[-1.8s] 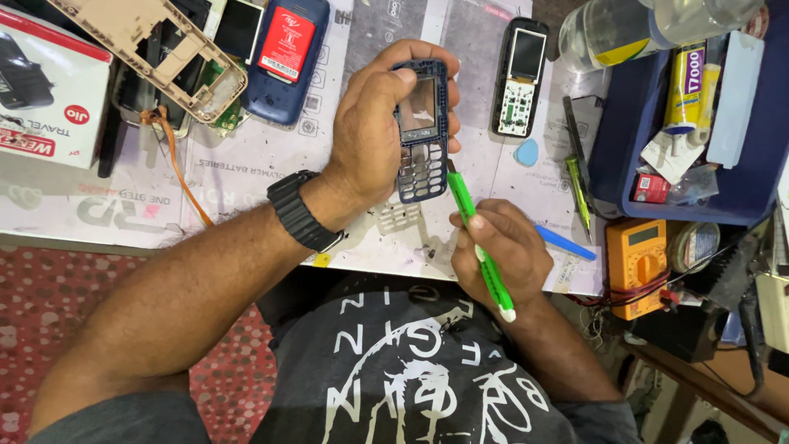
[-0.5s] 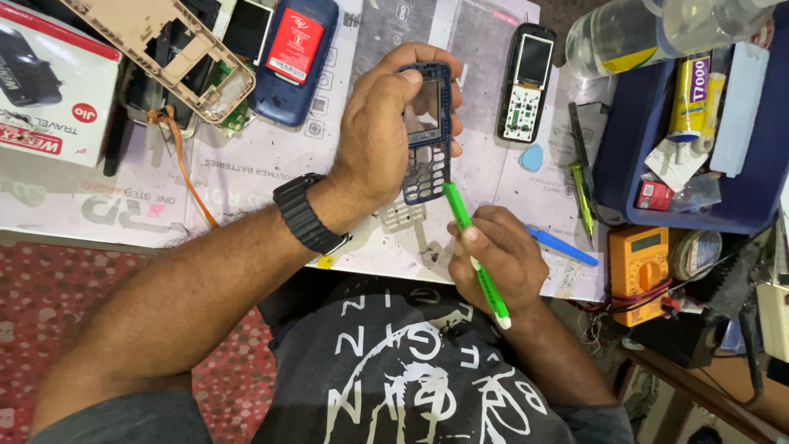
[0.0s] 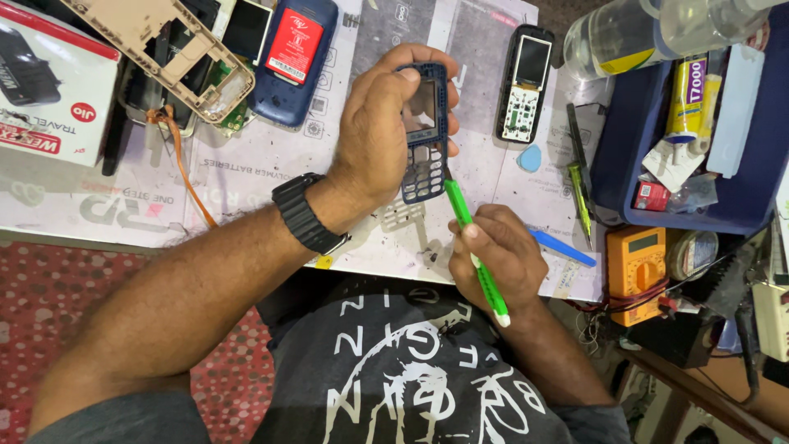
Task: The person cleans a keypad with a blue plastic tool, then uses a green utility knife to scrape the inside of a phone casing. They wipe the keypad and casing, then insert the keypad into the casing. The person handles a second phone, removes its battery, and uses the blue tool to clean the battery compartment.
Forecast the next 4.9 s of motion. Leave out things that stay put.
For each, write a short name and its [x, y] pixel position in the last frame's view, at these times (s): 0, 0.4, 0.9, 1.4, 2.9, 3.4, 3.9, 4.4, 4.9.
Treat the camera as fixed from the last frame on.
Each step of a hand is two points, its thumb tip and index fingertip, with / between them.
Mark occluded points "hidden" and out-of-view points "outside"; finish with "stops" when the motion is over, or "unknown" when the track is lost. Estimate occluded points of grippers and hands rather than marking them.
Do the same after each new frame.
dark blue phone front casing: [425, 133] [426, 134] [425, 132] [424, 138] [434, 145] [437, 149] [435, 145] [430, 141] [429, 147]
green utility knife: [476, 249] [484, 249] [477, 242] [491, 254] [477, 263] [485, 275] [464, 260] stops
left hand: [409, 76]/[452, 70] [409, 76]/[453, 72] [410, 75]/[455, 74] [409, 79]/[455, 76] [419, 88]/[474, 87] [422, 91]/[479, 92] [423, 91]/[477, 91] [416, 84]/[469, 83] [411, 75]/[468, 85]
right hand: [458, 231]/[470, 223] [464, 226]/[477, 216] [460, 225]/[471, 220] [471, 235]/[488, 223] [461, 250]/[475, 239] [463, 254]/[480, 242] [454, 244]/[469, 233] [452, 244]/[467, 235] [443, 240]/[455, 234]

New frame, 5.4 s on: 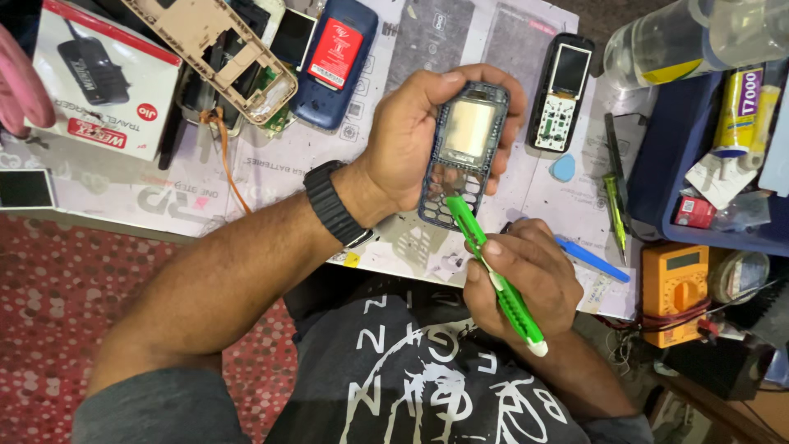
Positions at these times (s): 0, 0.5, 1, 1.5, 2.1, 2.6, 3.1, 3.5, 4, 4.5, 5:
dark blue phone front casing: [464, 155] [471, 165] [474, 163] [479, 164] [479, 165] [478, 169] [474, 167] [475, 170] [479, 159] [473, 149] [478, 152]
green utility knife: [496, 273] [498, 309] [498, 301] [491, 289] [509, 272] [515, 269] [510, 266] [516, 266] [495, 272] [501, 273] [513, 269]
left hand: [453, 73]/[514, 97] [465, 83]/[520, 122] [472, 101]/[541, 124] [480, 121]/[548, 124] [489, 120]/[547, 123] [495, 115]/[546, 124] [490, 107]/[539, 126] [492, 119]/[543, 130] [488, 114]/[540, 122] [474, 97]/[530, 98] [478, 106]/[538, 110]
right hand: [473, 261]/[498, 249] [472, 290]/[479, 272] [477, 285]/[489, 272] [471, 274]/[483, 259] [479, 257]/[486, 247] [484, 258]/[489, 246] [480, 260]/[484, 245] [481, 257]/[488, 243] [475, 262]/[485, 249] [482, 260]/[498, 250] [492, 257]/[501, 247]

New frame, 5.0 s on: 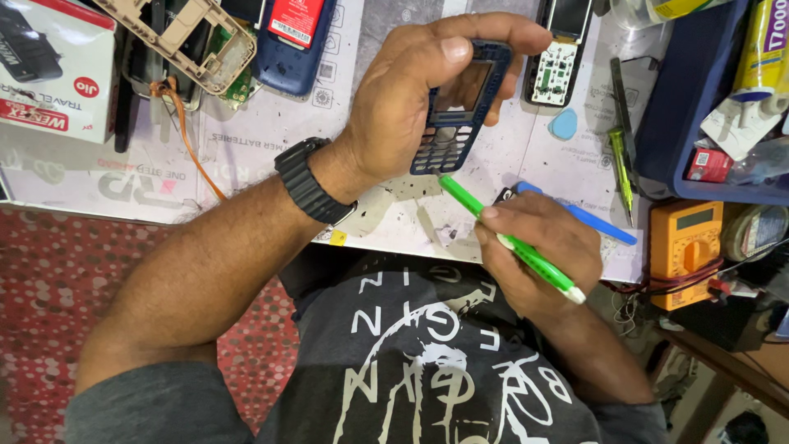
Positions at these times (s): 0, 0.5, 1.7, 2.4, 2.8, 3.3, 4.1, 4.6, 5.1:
dark blue phone front casing: [460, 109] [456, 108] [441, 105] [443, 109] [453, 111] [446, 113] [444, 120] [446, 116] [440, 107]
green utility knife: [509, 238] [511, 234] [509, 240] [518, 224] [496, 220] [504, 221] [525, 216] [521, 225] [547, 252]
left hand: [454, 51]/[528, 52] [452, 47]/[522, 50] [433, 18]/[512, 29] [441, 30]/[510, 47] [453, 33]/[519, 43] [446, 27]/[512, 48] [440, 32]/[504, 55] [444, 33]/[502, 55] [440, 23]/[502, 43]
right hand: [486, 226]/[494, 215] [482, 223]/[491, 212] [484, 225]/[499, 217] [495, 216]/[515, 204] [477, 207]/[500, 196] [482, 211]/[497, 202] [487, 199]/[508, 191] [497, 203]/[517, 192] [516, 236]/[537, 224]

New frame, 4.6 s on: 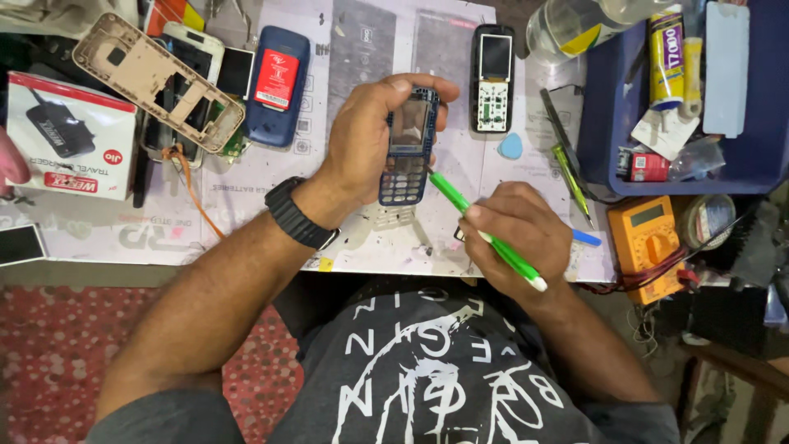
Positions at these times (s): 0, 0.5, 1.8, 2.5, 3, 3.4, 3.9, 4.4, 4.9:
dark blue phone front casing: [409, 146] [402, 139] [389, 92] [388, 85] [396, 92] [395, 90] [408, 94] [432, 94] [409, 91]
green utility knife: [487, 229] [513, 250] [583, 137] stops
blue plastic cleaning tool: [582, 237] [582, 237] [411, 175] [441, 129] [431, 152] [440, 158] [450, 185] [479, 136] [448, 132]
left hand: [395, 81]/[448, 91] [390, 74]/[445, 82] [308, 15]/[406, 16] [302, 11]/[401, 7] [310, 16]/[420, 18] outside outside outside [314, 8]/outside
right hand: [464, 213]/[473, 199] [485, 239]/[495, 225] [430, 189]/[421, 156] [452, 171]/[441, 140] [457, 180]/[444, 156] [447, 175]/[439, 169] [464, 178]/[460, 154] [475, 152]/[478, 117] [452, 159]/[457, 124]

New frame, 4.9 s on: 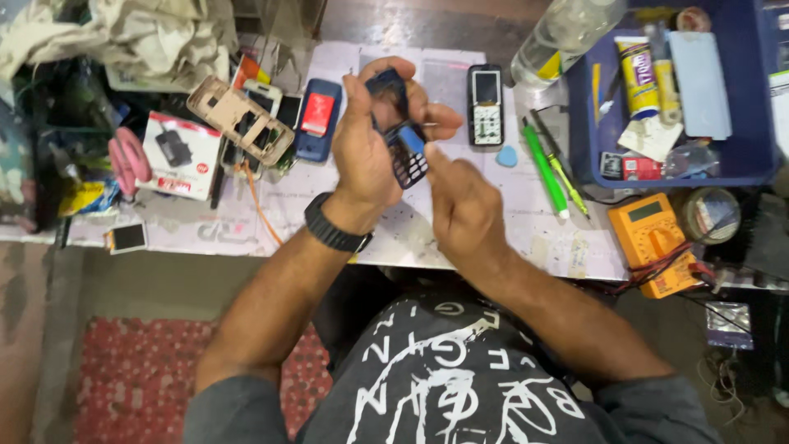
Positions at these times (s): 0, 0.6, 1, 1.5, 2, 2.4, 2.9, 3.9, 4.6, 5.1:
dark blue phone front casing: [396, 128] [401, 129] [390, 129] [394, 128] [421, 143] [415, 134] [404, 120] [416, 137] stops
blue plastic cleaning tool: [422, 150] [433, 143] [438, 186] [439, 182] [452, 193] [455, 174] [459, 169] [459, 192] [433, 195] [438, 211]
left hand: [338, 83]/[408, 70] [337, 82]/[407, 76] [332, 77]/[405, 73] [334, 69]/[411, 66] [366, 78]/[440, 75] [386, 85]/[444, 75] [357, 73]/[442, 87] [376, 101]/[458, 88] [363, 110]/[451, 117] [362, 108]/[446, 114]
right hand: [435, 180]/[431, 150] [448, 177]/[442, 164] [447, 198]/[444, 166] [457, 192]/[445, 158] [457, 206]/[453, 170] [462, 188]/[461, 182] [466, 189]/[457, 194] [463, 208]/[455, 208] [444, 220]/[427, 229] [443, 227]/[439, 249]

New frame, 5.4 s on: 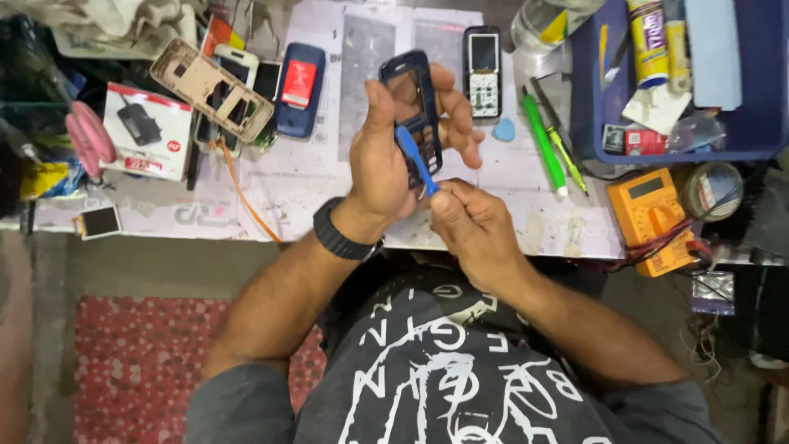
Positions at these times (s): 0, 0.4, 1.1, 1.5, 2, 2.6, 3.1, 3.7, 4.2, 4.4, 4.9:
dark blue phone front casing: [413, 118] [411, 122] [398, 120] [397, 113] [376, 109] [372, 117] [342, 108] [326, 124] [325, 124] [347, 129] [334, 120]
blue plastic cleaning tool: [430, 185] [447, 183] [435, 191] [442, 196] [444, 211] [449, 195] [553, 202] [519, 173] stops
black and white rubber keypad: [471, 204] [471, 204] [471, 204] [471, 204] [471, 204] [471, 204] [471, 204] [471, 204] [483, 191] [505, 190] [344, 146]
left hand: [357, 88]/[444, 90] [356, 93]/[448, 93] [335, 102]/[432, 91] [322, 94]/[422, 83] [306, 89]/[410, 80] [311, 93]/[408, 89] [275, 99]/[364, 88] [283, 98]/[351, 96] [276, 105]/[339, 105] [322, 100]/[367, 101] [383, 129]/[370, 97]
right hand: [446, 214]/[431, 228] [450, 194]/[455, 188] [440, 195]/[435, 200] [449, 205]/[451, 220] [444, 213]/[441, 210] [454, 196]/[453, 196] [549, 214]/[558, 210] [498, 206]/[507, 182] [512, 208]/[509, 189] [549, 187]/[548, 171] [467, 166]/[482, 132]

